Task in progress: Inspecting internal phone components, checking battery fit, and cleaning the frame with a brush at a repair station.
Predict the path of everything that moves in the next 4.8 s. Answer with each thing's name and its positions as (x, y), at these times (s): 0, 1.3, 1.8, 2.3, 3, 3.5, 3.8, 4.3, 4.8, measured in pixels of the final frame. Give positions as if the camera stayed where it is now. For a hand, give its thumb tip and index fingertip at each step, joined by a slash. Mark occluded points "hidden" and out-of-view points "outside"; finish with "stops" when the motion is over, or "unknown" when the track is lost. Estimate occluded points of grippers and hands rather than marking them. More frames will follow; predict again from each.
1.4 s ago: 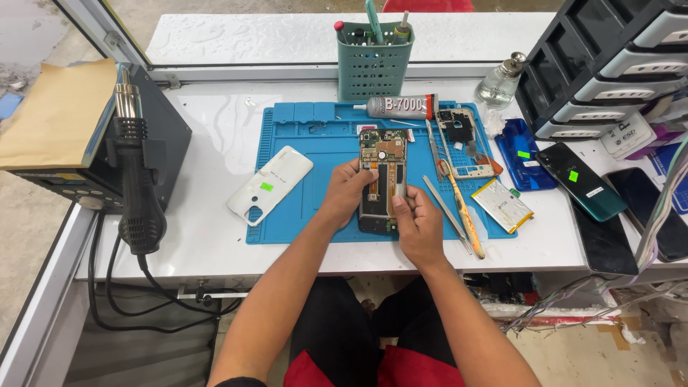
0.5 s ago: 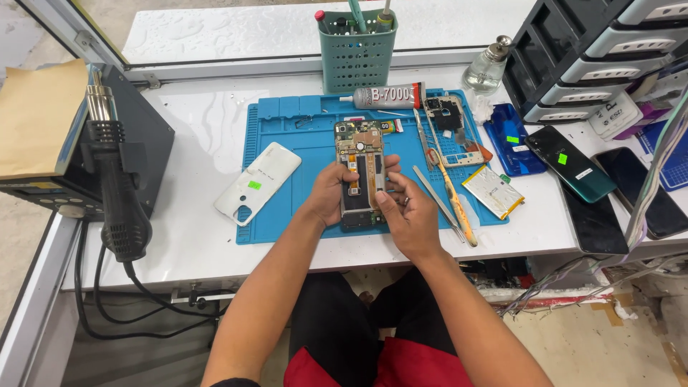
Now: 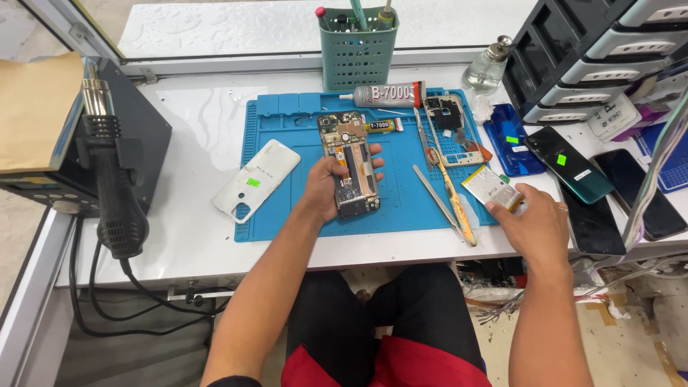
white phone battery with yellow edges: (491, 189) (411, 202) (402, 186) (360, 179) (357, 180) stops
left hand: (346, 169)/(371, 146) (331, 164)/(367, 137) (334, 167)/(374, 141) (339, 168)/(357, 161) (340, 166)/(358, 159) (342, 162)/(364, 154) (340, 164)/(363, 156) (339, 163)/(363, 152) (342, 160)/(367, 145)
right hand: (492, 201)/(519, 187) (420, 201)/(414, 194) (418, 183)/(419, 165) (378, 173)/(382, 151) (372, 174)/(380, 152) (375, 175)/(380, 158) (373, 175)/(375, 166) (371, 174)/(371, 165) (370, 178)/(369, 168)

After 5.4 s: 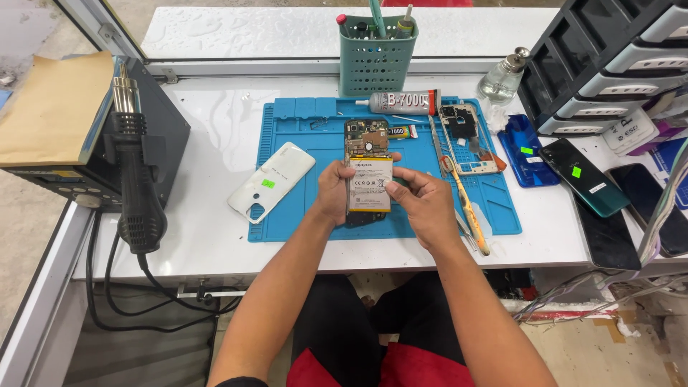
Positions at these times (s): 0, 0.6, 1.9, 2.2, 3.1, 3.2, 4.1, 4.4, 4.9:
opened smartphone body: (367, 167) (367, 171) (365, 170) (364, 169) (375, 175) (376, 174) (378, 176) (379, 175) (373, 181)
left hand: (355, 167)/(386, 151) (348, 171)/(391, 144) (343, 171)/(387, 142) (342, 168)/(380, 147) (364, 168)/(379, 160) (372, 162)/(395, 154) (386, 162)/(396, 158) (385, 158)/(395, 156) (383, 166)/(381, 156)
right hand: (385, 183)/(388, 170) (383, 179)/(388, 170) (380, 175)/(399, 170) (377, 173)/(388, 173) (389, 181)/(402, 181) (390, 176)/(399, 185) (386, 184)/(390, 193) (387, 178)/(391, 189) (390, 182)/(386, 185)

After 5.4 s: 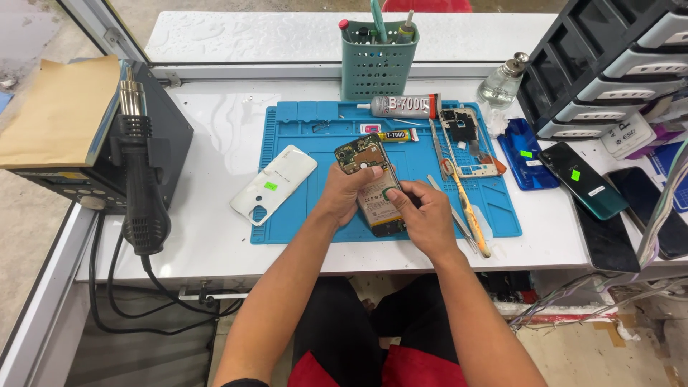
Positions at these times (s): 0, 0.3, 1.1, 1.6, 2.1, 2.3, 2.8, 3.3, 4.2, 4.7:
opened smartphone body: (372, 185) (370, 184) (362, 182) (365, 184) (376, 185) (385, 186) (393, 201) (384, 197) stops
white phone battery with yellow edges: (376, 197) (376, 196) (368, 195) (370, 195) (381, 191) (391, 190) (397, 201) (389, 197) (403, 199) (405, 198)
left hand: (383, 170)/(377, 159) (384, 167)/(378, 158) (374, 163)/(364, 157) (378, 162)/(368, 156) (347, 148)/(351, 141) (354, 150)/(357, 138) (407, 233)/(409, 163) (392, 226)/(395, 172) (402, 216)/(407, 177) (405, 212)/(409, 174)
right hand: (387, 187)/(386, 187) (385, 189)/(384, 188) (376, 189)/(377, 186) (375, 194)/(375, 188) (403, 192)/(398, 183) (421, 187)/(414, 183) (421, 181)/(413, 183) (420, 197)/(419, 179) (423, 191)/(412, 187) (424, 192)/(415, 184)

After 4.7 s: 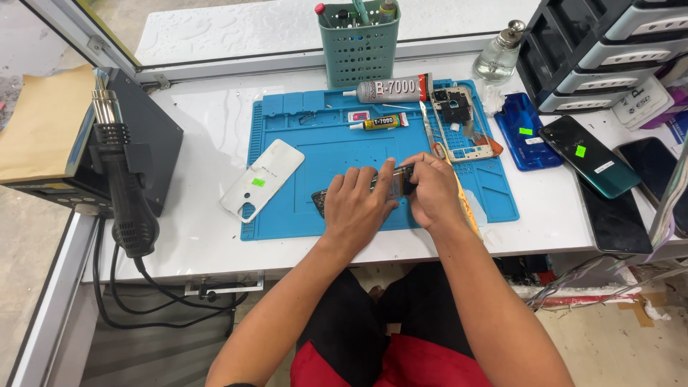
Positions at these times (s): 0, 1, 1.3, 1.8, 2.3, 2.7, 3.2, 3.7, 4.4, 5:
opened smartphone body: (371, 187) (375, 180) (373, 180) (373, 182) (373, 182) (365, 190) (377, 200) (383, 193) (376, 150) (363, 156)
white phone battery with yellow edges: (391, 187) (383, 180) (382, 181) (380, 183) (379, 182) (371, 190) (384, 201) (390, 195) (381, 157) (368, 164)
small black speaker module: hidden hidden (421, 195) (398, 213) (400, 210) (419, 199) hidden hidden hidden hidden
left hand: (392, 202)/(391, 163) (388, 201)/(382, 146) (387, 203)/(381, 148) (389, 209)/(381, 154) (393, 209)/(378, 155) (373, 216)/(374, 167) (379, 228)/(396, 176) (384, 225)/(399, 169) (344, 128)/(391, 116) (343, 136)/(384, 119)
right hand: (410, 180)/(402, 172) (427, 192)/(413, 156) (431, 186)/(419, 173) (410, 197)/(413, 171) (402, 218)/(400, 204) (421, 207)/(421, 189) (418, 191)/(419, 176) (406, 193)/(404, 185) (397, 186)/(416, 166) (398, 193)/(396, 178)

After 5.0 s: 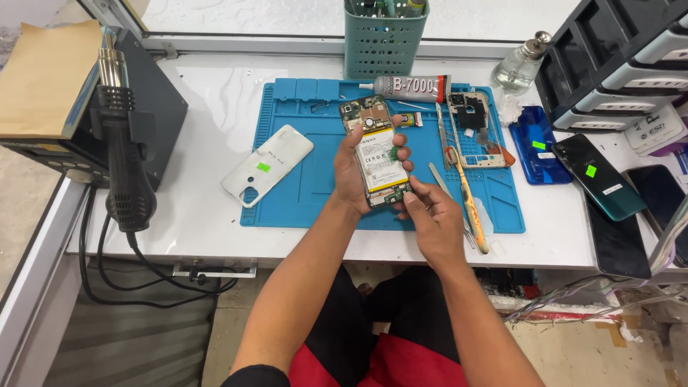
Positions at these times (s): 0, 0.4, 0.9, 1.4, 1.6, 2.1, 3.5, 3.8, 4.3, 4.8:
opened smartphone body: (375, 152) (381, 157) (388, 163) (386, 163) (386, 164) (387, 161) (403, 148) (405, 148) (400, 141) (382, 133)
white phone battery with yellow edges: (380, 160) (384, 166) (388, 170) (386, 171) (386, 170) (388, 169) (404, 154) (406, 156) (400, 149) (385, 140)
left hand: (357, 128)/(401, 116) (368, 131)/(414, 125) (364, 129)/(417, 140) (363, 127)/(414, 143) (362, 127)/(414, 143) (367, 126)/(416, 138) (411, 177)/(408, 141) (416, 183)/(409, 145) (414, 176)/(403, 144) (404, 164)/(388, 139)
right hand: (407, 193)/(407, 177) (408, 196)/(406, 190) (409, 194)/(407, 199) (409, 197)/(404, 199) (409, 199)/(405, 199) (407, 197)/(412, 195) (422, 179)/(428, 166) (419, 184)/(428, 169) (432, 179)/(436, 169) (468, 195)/(475, 189)

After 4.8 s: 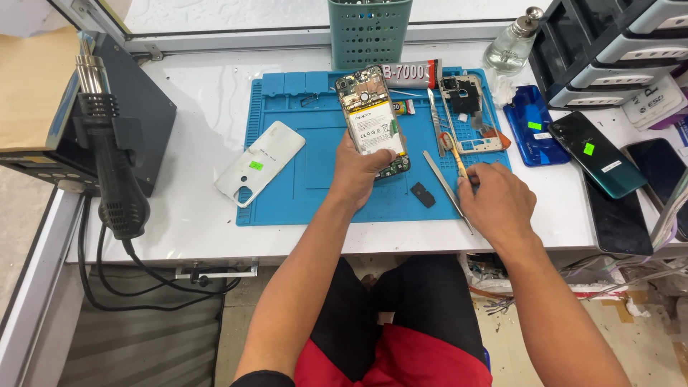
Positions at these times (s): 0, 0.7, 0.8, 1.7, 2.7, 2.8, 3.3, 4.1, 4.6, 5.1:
orange toothbrush: (463, 174) (481, 167) (498, 144) (574, 30) (571, 25) (572, 21) (570, 20) (530, 57) (445, 175) (445, 179)
right hand: (463, 181)/(470, 174) (480, 195)/(477, 161) (495, 165)/(493, 138) (563, 71)/(569, 40) (571, 69)/(566, 32) (572, 65)/(570, 32) (570, 58)/(571, 26) (528, 98)/(522, 62) (468, 195)/(455, 171) (474, 200)/(456, 175)

